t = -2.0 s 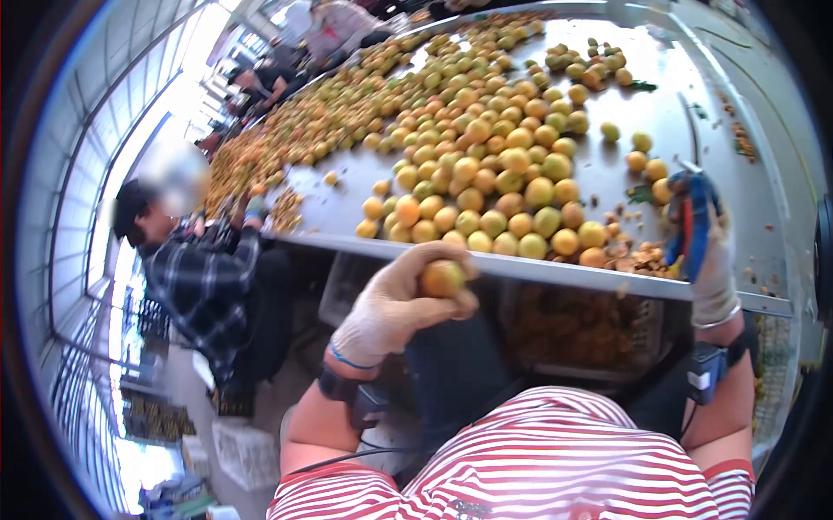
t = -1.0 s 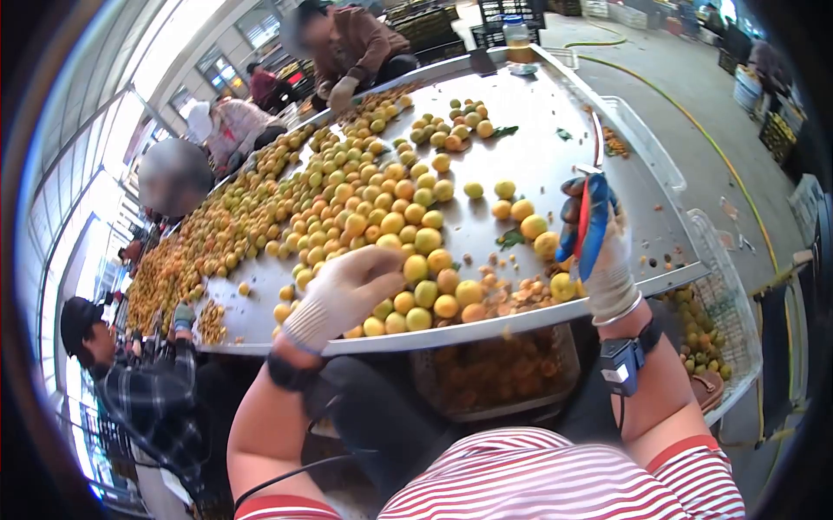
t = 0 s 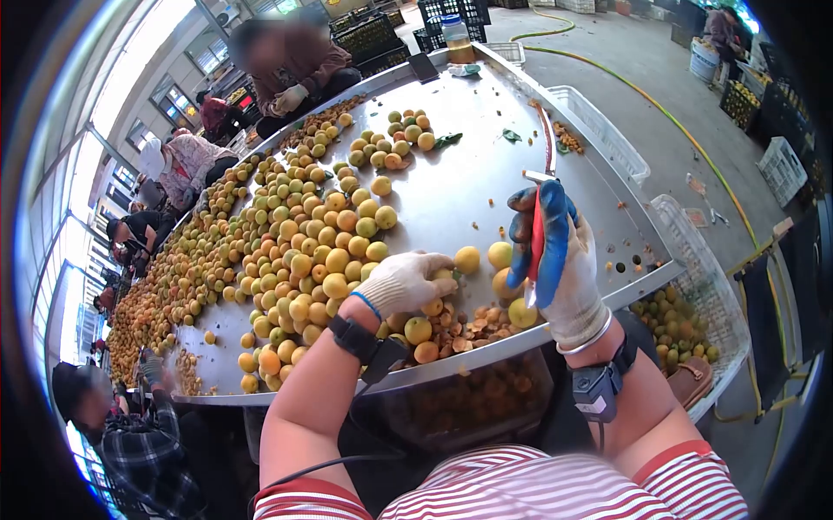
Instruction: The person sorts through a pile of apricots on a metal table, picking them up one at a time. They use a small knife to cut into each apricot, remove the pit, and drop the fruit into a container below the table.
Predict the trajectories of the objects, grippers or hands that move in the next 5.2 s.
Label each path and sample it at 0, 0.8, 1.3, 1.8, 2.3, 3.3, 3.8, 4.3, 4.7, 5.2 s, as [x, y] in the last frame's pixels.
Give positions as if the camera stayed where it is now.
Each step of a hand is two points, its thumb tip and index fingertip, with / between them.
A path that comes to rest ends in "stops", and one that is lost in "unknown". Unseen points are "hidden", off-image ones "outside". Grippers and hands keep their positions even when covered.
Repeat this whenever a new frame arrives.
red-handled curved knife: [541, 185] [471, 250] [446, 278] [434, 316] [433, 312] [450, 270] [429, 322] [414, 346] [408, 343] [413, 335]
yellow apricot: hidden [415, 309] [392, 312] [384, 318] [393, 322] [378, 295] [358, 317] [358, 318] [352, 310] [373, 306]
left hand: [452, 287]/[447, 266] [397, 323]/[433, 272] [382, 324]/[407, 277] [364, 334]/[397, 283] [396, 335]/[409, 296] [376, 314]/[388, 263] [361, 350]/[367, 282] [386, 355]/[349, 286] [317, 323]/[371, 285] [372, 324]/[382, 278]
right hand: [554, 188]/[521, 204] [480, 253]/[460, 272] [458, 284]/[434, 296] [433, 330]/[431, 338] [434, 331]/[428, 327] [452, 272]/[436, 291] [428, 337]/[425, 336] [425, 365]/[414, 336] [412, 358]/[412, 332] [417, 352]/[419, 333]

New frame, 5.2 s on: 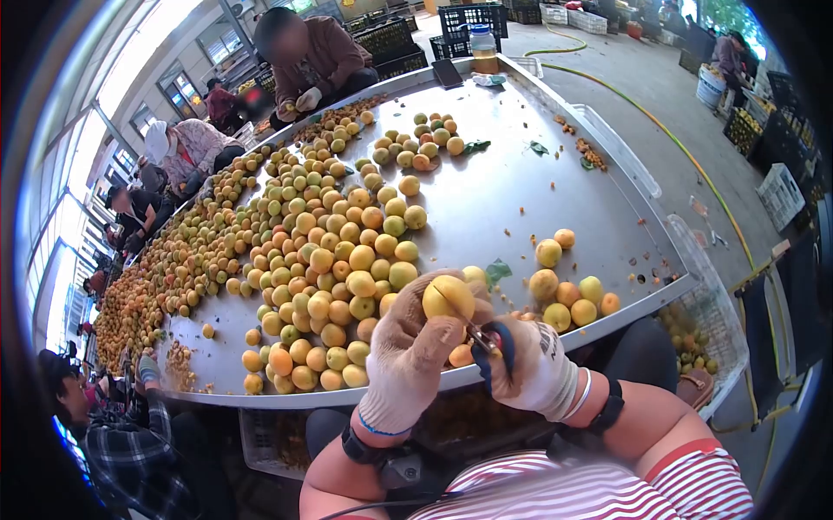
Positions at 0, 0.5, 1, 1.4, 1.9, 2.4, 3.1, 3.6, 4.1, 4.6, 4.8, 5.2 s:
red-handled curved knife: [476, 334] [461, 331] [498, 285] [507, 301] [505, 325] [482, 363] [662, 275] [680, 298] [633, 277] [629, 266] [622, 280] [594, 318]
yellow apricot: [448, 300] [394, 278] [480, 320] [486, 325] [490, 337] [478, 329] [498, 337] [519, 347] [514, 335] [517, 346] [515, 350] [508, 340]
left hand: [454, 318]/[451, 273] [395, 289]/[412, 255] [501, 332]/[476, 292] [481, 328]/[490, 313] [470, 323]/[491, 325] [476, 311]/[490, 312] [502, 346]/[514, 301] [529, 357]/[532, 316] [522, 347]/[523, 316] [525, 354]/[534, 324] [530, 363]/[534, 334] [524, 373]/[516, 330]
right hand: [479, 351]/[483, 331] [471, 344]/[479, 333] [488, 312]/[482, 282] [492, 322]/[494, 307] [493, 336]/[504, 323] [477, 364]/[480, 341] [598, 274]/[584, 323] [627, 271]/[581, 306] [581, 272]/[553, 298] [588, 264]/[583, 323] [572, 274]/[560, 327] [523, 314]/[511, 316]

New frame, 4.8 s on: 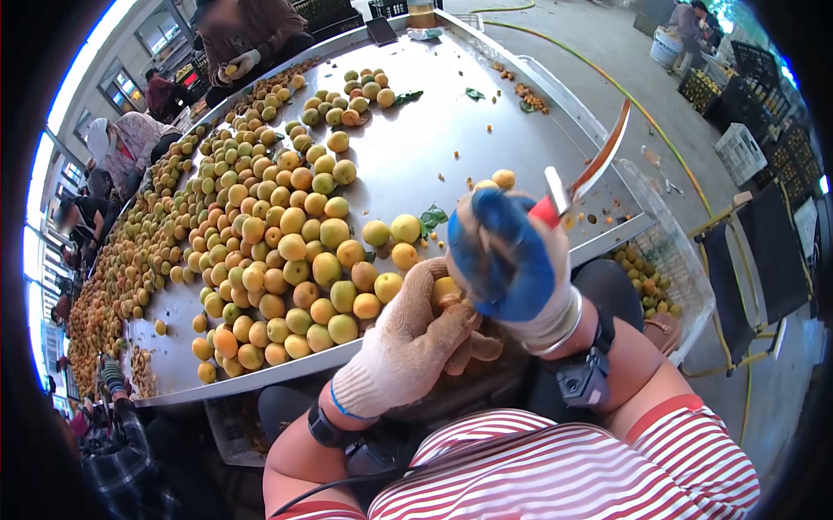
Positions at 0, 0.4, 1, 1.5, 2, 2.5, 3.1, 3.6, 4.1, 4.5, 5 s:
red-handled curved knife: [562, 195] [534, 246] [539, 177] [454, 221] [478, 226] [459, 323] [610, 135] [642, 144] [563, 155] [538, 175] [471, 220]
yellow apricot: [448, 294] [439, 283] [427, 267] [425, 267] [448, 267] [469, 367] hidden hidden hidden hidden hidden
small orange apricot: [504, 179] [504, 179] [504, 179] [504, 179] [504, 179] [504, 179] [504, 179] [480, 185] [449, 192] [419, 200] [409, 280]
left hand: [467, 307]/[469, 274] [464, 321]/[450, 273] [443, 279]/[435, 240] [435, 291]/[424, 249] [405, 251]/[416, 256] [421, 291]/[416, 279] [495, 223]/[481, 199] [511, 223]/[507, 214] [467, 240]/[465, 222] [432, 212]/[435, 180] [444, 323]/[412, 247]
right hand: [496, 189]/[492, 259] [444, 246]/[432, 251] [496, 165]/[469, 187] [430, 230]/[415, 257] [454, 232]/[437, 248] [452, 355]/[446, 343] [593, 154]/[593, 154] [624, 157]/[623, 157] [551, 184]/[560, 176] [540, 185]/[528, 186] [495, 227]/[458, 254]

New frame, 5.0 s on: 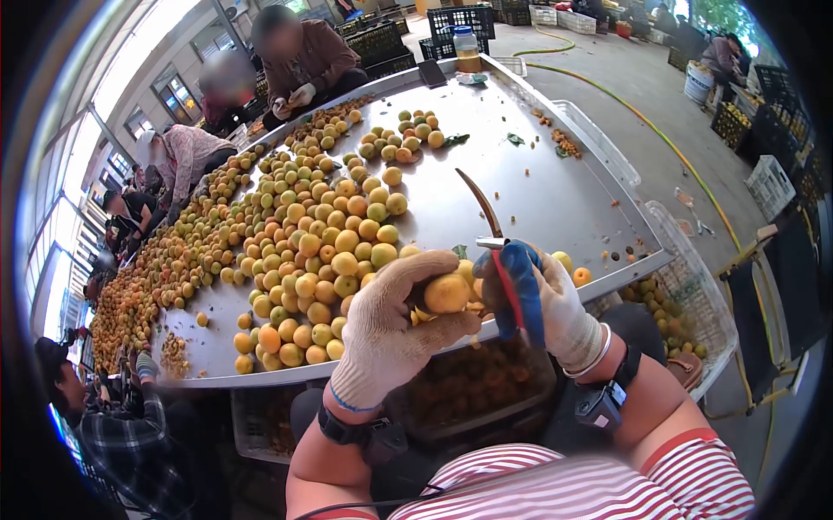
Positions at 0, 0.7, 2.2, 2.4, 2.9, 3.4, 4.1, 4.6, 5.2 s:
red-handled curved knife: [496, 243] [458, 272] [434, 301] [434, 294] [429, 292] [427, 288] [455, 243] [470, 235] [447, 285]
small orange apricot: [446, 294] [432, 291] [414, 272] [409, 266] [394, 260] [389, 257] [444, 290] [444, 277] [422, 274]
left hand: [470, 322]/[450, 261] [433, 292]/[434, 254] [388, 262]/[427, 251] [407, 270]/[407, 238] [382, 259]/[400, 238] [382, 253]/[392, 237] [449, 304]/[442, 250] [427, 276]/[426, 245] [408, 262]/[417, 240]
right hand: [513, 249]/[485, 270] [466, 279]/[462, 297] [442, 316]/[440, 286] [445, 308]/[443, 291] [438, 307]/[442, 290] [437, 304]/[444, 289] [449, 255]/[439, 265] [470, 254]/[452, 266] [453, 315]/[437, 290]

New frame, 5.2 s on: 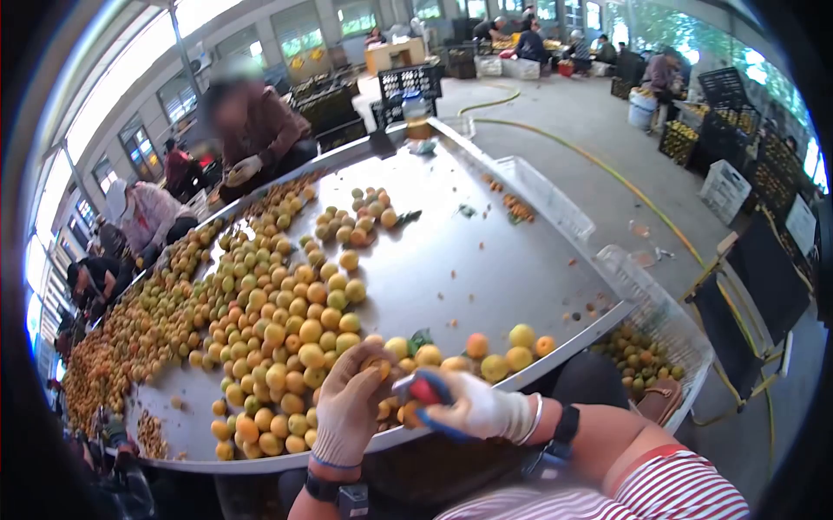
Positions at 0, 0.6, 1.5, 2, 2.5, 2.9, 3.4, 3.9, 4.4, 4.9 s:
red-handled curved knife: [411, 386] [507, 319] [519, 337] [503, 325] [542, 283] [534, 277] [494, 283] [419, 351] [423, 360] [421, 360]
small orange apricot: [387, 374] [441, 396] [457, 410] hidden hidden hidden hidden hidden hidden hidden
green-yellow apricot: hidden hidden hidden [431, 361] [431, 361] [431, 361] [415, 351] [381, 384] [387, 392] [391, 398]
left hand: [373, 370]/[378, 346] [432, 397]/[439, 375] [452, 407]/[454, 376] [457, 405]/[457, 375] [408, 374]/[397, 358] [447, 402]/[442, 389] [423, 367]/[411, 333] [388, 406]/[387, 351] [410, 413]/[388, 359] [429, 425]/[382, 366]
right hand: [421, 414]/[403, 391] [463, 335]/[449, 347] [474, 335]/[461, 352] [467, 339]/[458, 338] [501, 280]/[491, 308] [497, 273]/[489, 299] [470, 292]/[465, 306] [428, 363]/[414, 366] [433, 370]/[416, 383] [429, 370]/[412, 383]

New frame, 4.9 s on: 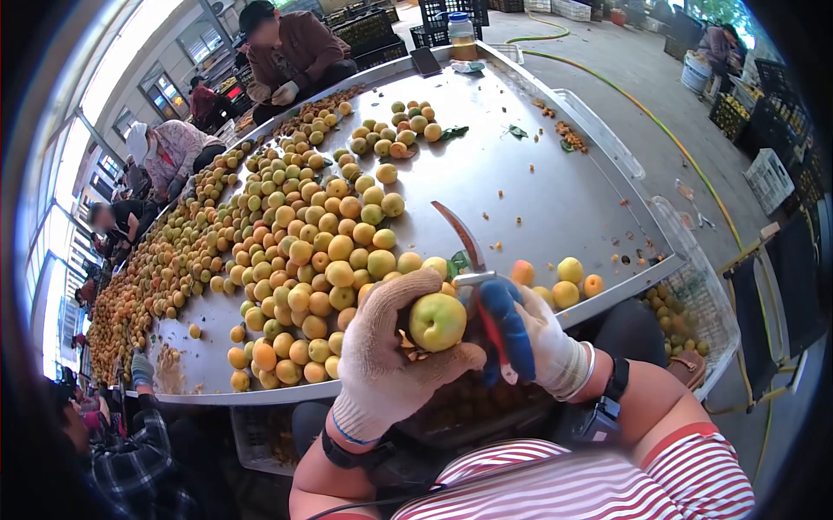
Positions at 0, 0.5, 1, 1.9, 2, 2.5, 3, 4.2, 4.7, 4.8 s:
red-handled curved knife: [476, 277] [483, 295] [476, 318] [471, 313] [464, 304] [498, 258] [504, 257] [478, 317] [454, 354] [454, 355]
green-yellow apricot: [437, 322] [424, 313] [433, 331] [437, 330] [432, 325] [458, 303] [458, 319] [403, 324] stops
left hand: [478, 360]/[428, 281] [443, 345]/[432, 273] [468, 369]/[439, 290] [473, 354]/[436, 290] [455, 345]/[432, 287] [446, 323]/[440, 272] [467, 356]/[437, 274] [394, 348]/[420, 274] [442, 365]/[400, 264] [446, 370]/[399, 265]
right hand: [487, 289]/[461, 305] [495, 308]/[476, 324] [481, 334]/[477, 340] [467, 340]/[450, 333] [485, 300]/[477, 357] [479, 291]/[466, 280] [502, 278]/[479, 274] [484, 340]/[467, 330] [465, 375]/[458, 362] [463, 377]/[459, 364]

